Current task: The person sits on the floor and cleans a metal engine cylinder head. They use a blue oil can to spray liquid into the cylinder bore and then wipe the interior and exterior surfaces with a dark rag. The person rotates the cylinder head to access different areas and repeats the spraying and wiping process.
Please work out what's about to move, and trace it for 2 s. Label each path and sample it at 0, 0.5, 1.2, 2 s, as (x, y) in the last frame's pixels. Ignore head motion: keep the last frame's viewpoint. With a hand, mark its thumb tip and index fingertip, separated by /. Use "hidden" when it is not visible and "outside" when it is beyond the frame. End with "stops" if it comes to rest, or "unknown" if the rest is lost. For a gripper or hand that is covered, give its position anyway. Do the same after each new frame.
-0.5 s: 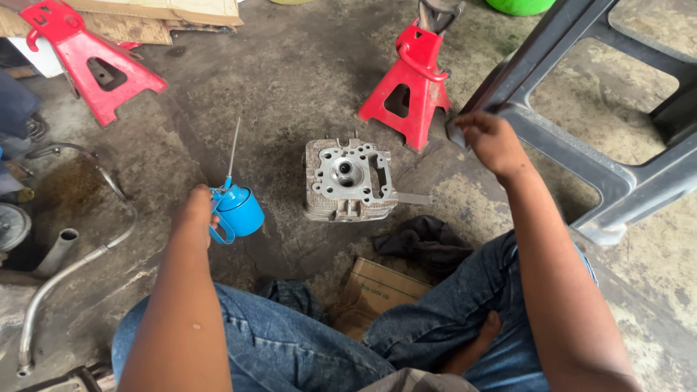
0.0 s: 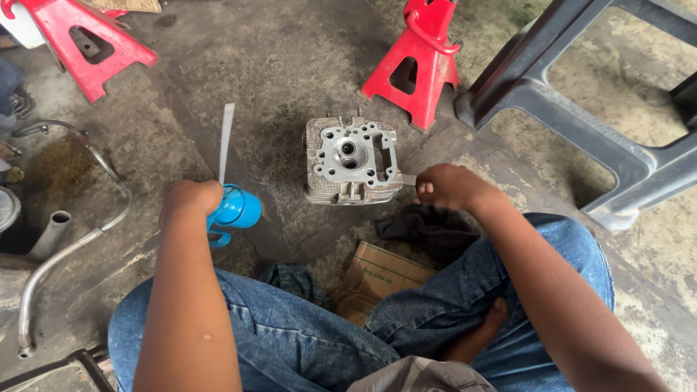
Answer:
dark rag: (429, 229) (425, 241) (407, 199) (446, 154)
left hand: (212, 191)/(199, 197) (242, 135)/(230, 137) (375, 144)/(372, 147) (298, 143)/(287, 140)
right hand: (418, 202)/(420, 190) (406, 234)/(412, 223) (405, 145)/(395, 144) (402, 143)/(388, 125)

